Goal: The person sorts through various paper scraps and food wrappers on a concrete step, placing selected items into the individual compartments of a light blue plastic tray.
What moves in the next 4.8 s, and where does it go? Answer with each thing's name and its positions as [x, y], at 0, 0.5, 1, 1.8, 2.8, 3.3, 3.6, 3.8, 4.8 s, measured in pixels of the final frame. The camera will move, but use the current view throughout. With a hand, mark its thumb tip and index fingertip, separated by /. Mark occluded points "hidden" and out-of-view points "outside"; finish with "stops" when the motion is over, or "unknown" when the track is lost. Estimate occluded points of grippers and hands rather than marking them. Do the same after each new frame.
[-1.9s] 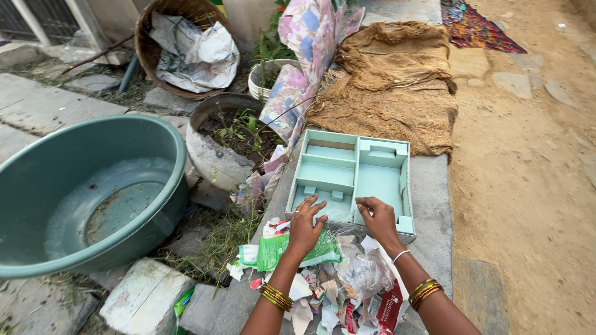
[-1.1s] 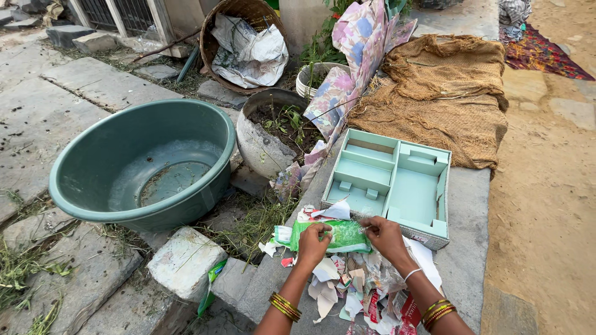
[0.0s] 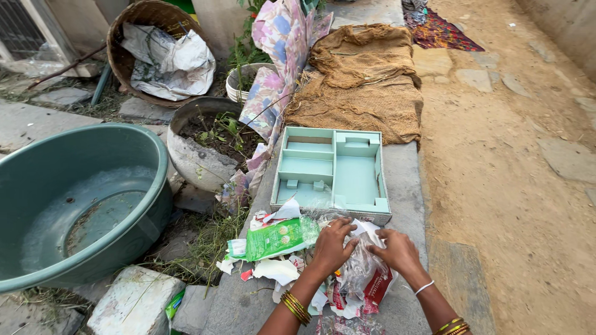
white paper slip: hidden hidden hidden hidden [358, 232] [372, 220] [371, 228] [362, 219] [349, 238]
dark red torn carton: [376, 286] [384, 275] [342, 276] [325, 284] [318, 286] stops
crumpled clear plastic wrapper: [358, 263] [365, 246] [333, 243] [345, 266] stops
left hand: [358, 240]/[355, 228] [349, 238]/[348, 227] [321, 221]/[325, 203] [320, 245]/[322, 245] [337, 243]/[346, 238] [335, 236]/[336, 229] [330, 217]/[334, 212] [340, 205]/[336, 195] [350, 221]/[344, 219]
right hand: [368, 249]/[377, 235] [385, 231]/[384, 226] [345, 230]/[345, 224] [350, 232]/[346, 228] [370, 244]/[361, 234] [382, 223]/[381, 218] [380, 226]/[381, 221] [372, 220]/[373, 220] [348, 234]/[361, 235]

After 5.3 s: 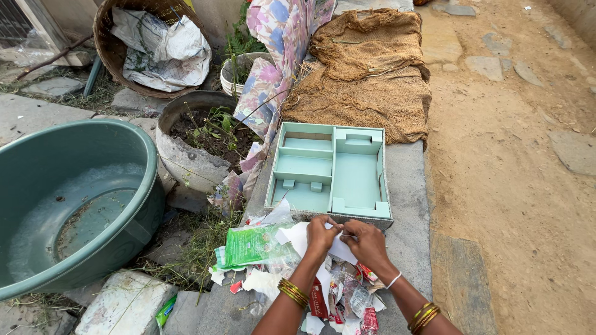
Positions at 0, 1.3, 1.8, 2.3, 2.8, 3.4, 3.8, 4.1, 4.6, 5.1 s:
white paper slip: [341, 248] [346, 224] [340, 211] [355, 167] [343, 163] stops
red and yellow wrapper scrap: [366, 272] [366, 272] [366, 272] [366, 272] [366, 272] [366, 272] [366, 272] [360, 268] [364, 256] [369, 216]
left hand: [343, 226]/[336, 229] [311, 200]/[309, 201] [325, 195]/[338, 206] [342, 194]/[335, 184] [349, 213]/[332, 190] [348, 218]/[334, 194] [349, 218]/[335, 194] [348, 219]/[337, 195] [353, 212]/[352, 195] [367, 220]/[360, 195]
right hand: [341, 236]/[348, 237] [337, 227]/[345, 229] [347, 211]/[349, 197] [360, 169]/[364, 165] [351, 162]/[352, 159] [350, 170]/[347, 163] [367, 235]/[362, 232] [368, 266]/[362, 260] [370, 255]/[365, 244] [377, 216]/[377, 212]

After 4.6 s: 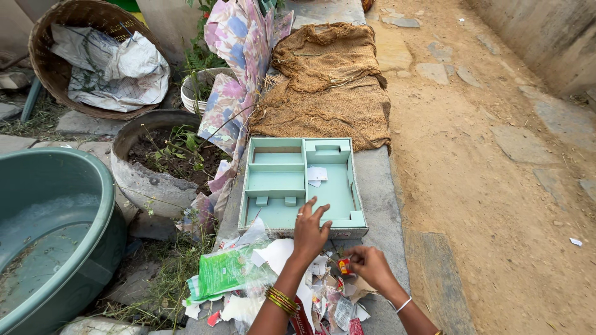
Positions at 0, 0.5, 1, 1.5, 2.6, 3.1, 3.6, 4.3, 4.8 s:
red and yellow wrapper scrap: [345, 266] [346, 226] [343, 222] [330, 192] [318, 182] stops
small red paper scrap: hidden hidden hidden hidden hidden hidden [356, 263] [343, 239] [331, 196]
left hand: [330, 223]/[327, 207] [345, 231]/[336, 206] [338, 227]/[335, 222] [333, 221]/[317, 193] [340, 232]/[321, 198] [350, 253]/[351, 236] [352, 250]/[340, 255] [337, 239]/[339, 226] [321, 215]/[302, 196]
right hand: [351, 265]/[345, 254] [354, 225]/[354, 221] [344, 229]/[342, 217] [334, 196]/[334, 184] [347, 225]/[344, 223] [360, 273]/[356, 256] [365, 258]/[366, 256] [356, 241]/[353, 234] [343, 203]/[344, 198]

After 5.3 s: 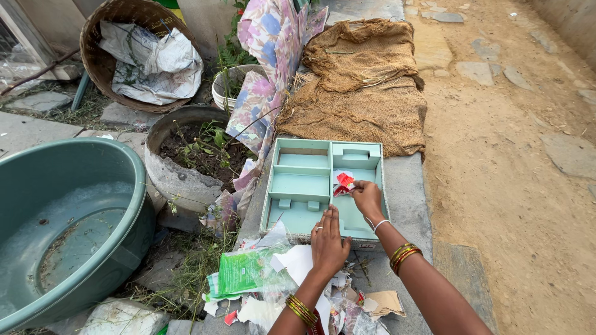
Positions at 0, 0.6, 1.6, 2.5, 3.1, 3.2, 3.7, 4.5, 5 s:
tan and teal cardboard piece: [385, 302] [385, 302] [377, 302] [366, 269] [348, 243] [352, 225] [358, 183] [353, 175] [351, 176]
left hand: [348, 239]/[333, 207] [347, 241]/[330, 206] [380, 271]/[380, 252] [358, 266]/[356, 252] [337, 237]/[335, 228] [334, 233]/[331, 223] [344, 246]/[339, 214] [335, 254]/[338, 214] [337, 261]/[338, 217]
right hand: [356, 191]/[354, 185] [344, 187]/[339, 180] [390, 317]/[375, 285] [376, 270]/[374, 262] [356, 249]/[359, 235] [362, 235]/[367, 223] [361, 195]/[364, 185] [367, 188]/[364, 172] [357, 219]/[351, 210]

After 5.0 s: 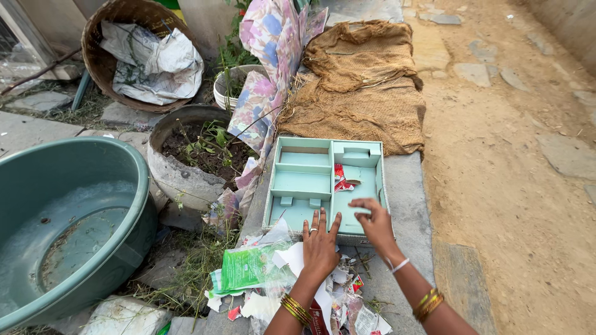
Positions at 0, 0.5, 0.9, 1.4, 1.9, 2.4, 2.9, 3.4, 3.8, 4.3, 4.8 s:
small grey paper scrap: hidden hidden hidden [353, 275] [361, 262] [357, 249] [354, 201] [348, 176] [346, 168] [341, 176] [341, 176]
left hand: [337, 256]/[338, 213] [348, 265]/[349, 245] [340, 266]/[344, 258] [345, 279]/[346, 269] [354, 278]/[351, 265] [356, 254]/[350, 255] [337, 230]/[338, 225] [330, 221]/[333, 218] [329, 221]/[332, 217] [331, 221]/[333, 218] [327, 242]/[331, 238]
right hand: [356, 215]/[350, 206] [370, 270]/[363, 263] [363, 283]/[358, 272] [352, 289]/[355, 274] [363, 271]/[363, 270] [359, 259]/[361, 255] [357, 204]/[357, 200] [350, 176]/[351, 173] [348, 173]/[350, 170] [348, 182]/[345, 178] [334, 261]/[329, 256]

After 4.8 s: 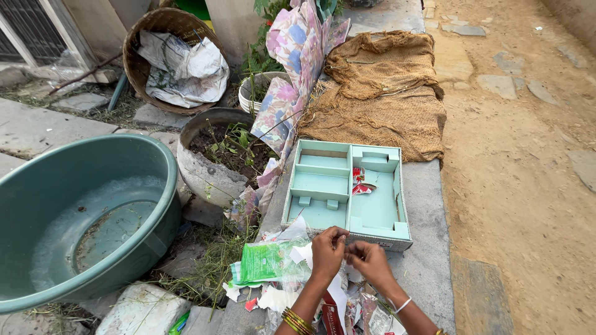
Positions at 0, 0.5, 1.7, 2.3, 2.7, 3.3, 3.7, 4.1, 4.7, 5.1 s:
dark red torn carton: [332, 316] [335, 317] [387, 259] [406, 276] [406, 276] [398, 262] [389, 257] [392, 257] [406, 274] [407, 277]
crumpled clear plastic wrapper: hidden hidden [373, 283] [372, 273] [379, 270] [374, 268] [375, 272] [367, 270] [354, 271] [349, 272]
left hand: [342, 237]/[346, 234] [330, 246]/[334, 242] [331, 264]/[334, 256] [353, 253]/[351, 251] [363, 258]/[361, 257] [360, 262]/[364, 259] [367, 262]/[363, 256] [361, 263]/[355, 261] [354, 262]/[348, 262] [333, 256]/[332, 254]
right hand: [348, 257]/[343, 253] [328, 294]/[332, 259] [393, 258]/[379, 255] [371, 304]/[366, 300] [371, 309]/[365, 301] [381, 279]/[380, 273] [381, 268]/[381, 265] [369, 270]/[369, 267] [356, 269]/[356, 264] [360, 264]/[362, 254]

